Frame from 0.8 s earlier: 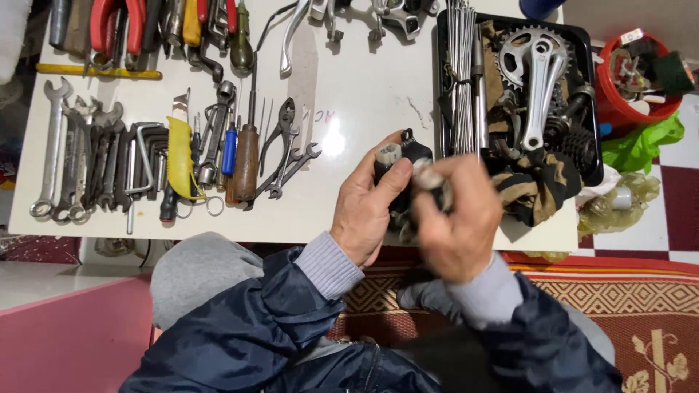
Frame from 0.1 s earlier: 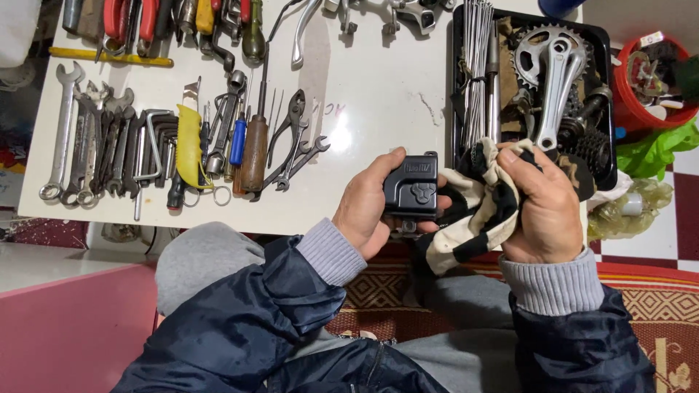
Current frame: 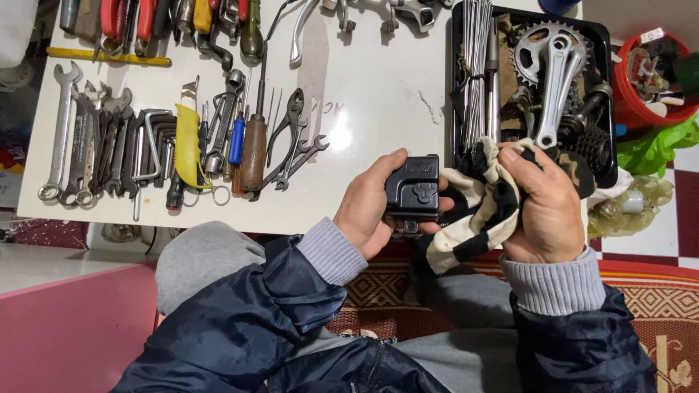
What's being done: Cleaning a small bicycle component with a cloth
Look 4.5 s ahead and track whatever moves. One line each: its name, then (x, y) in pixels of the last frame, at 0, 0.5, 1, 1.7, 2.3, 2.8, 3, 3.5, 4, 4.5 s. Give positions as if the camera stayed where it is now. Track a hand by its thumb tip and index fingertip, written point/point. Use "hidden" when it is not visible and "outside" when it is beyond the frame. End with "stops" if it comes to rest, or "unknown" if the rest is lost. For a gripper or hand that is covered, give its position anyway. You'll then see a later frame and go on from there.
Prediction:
small black plastic box component: (413, 189) (413, 198) (419, 194) (422, 198) (415, 188) (411, 165) (406, 167) (396, 170) (401, 171) (397, 183)
black and cream striped cloth: (481, 205) (442, 185) (468, 199) (464, 177) (449, 169) (472, 188) (463, 192) (448, 195) (425, 192) (422, 195)
left hand: (403, 150)/(434, 167) (410, 152)/(413, 173) (410, 149)/(421, 180) (419, 145)/(417, 176) (406, 143)/(424, 158) (390, 135)/(399, 143) (373, 122)/(385, 134) (358, 128)/(388, 137) (395, 140)/(396, 135) (398, 146)/(397, 142)
right hand: (503, 151)/(494, 146) (430, 189)/(432, 166) (465, 159)/(469, 150) (486, 155)/(480, 141) (458, 181)/(460, 147) (477, 172)/(494, 147) (461, 187)/(468, 158) (449, 192)/(459, 160) (434, 200)/(427, 171) (414, 187)/(415, 174)

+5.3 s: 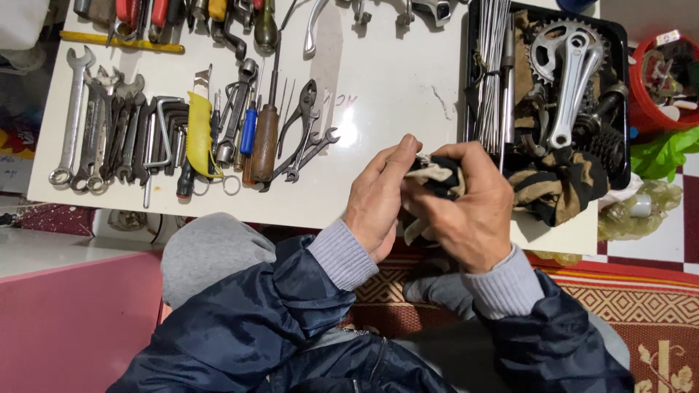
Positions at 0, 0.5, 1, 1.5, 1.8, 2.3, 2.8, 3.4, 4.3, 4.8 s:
small black plastic box component: (416, 166) (421, 181) (422, 161) (429, 187) (428, 176) (433, 157) (432, 166) (440, 174) (435, 183) (450, 185)
black and cream striped cloth: (433, 183) (451, 195) (449, 193) (467, 186) (494, 187) (412, 191) (426, 211) (486, 196) (475, 183) (498, 180)
left hand: (412, 139)/(418, 143) (415, 136)/(428, 148) (408, 130)/(414, 152) (430, 143)/(433, 171) (407, 137)/(429, 170) (409, 147)/(427, 160) (412, 140)/(437, 167) (425, 139)/(455, 160) (439, 156)/(447, 175) (445, 159)/(455, 179)
right hand: (404, 184)/(433, 155) (433, 165)/(452, 141) (435, 175)/(455, 141) (470, 157)/(485, 144) (548, 138)/(536, 139) (409, 210)/(412, 181) (413, 214)/(412, 196) (495, 165)/(489, 152) (475, 171)/(484, 153) (503, 156)/(510, 135)

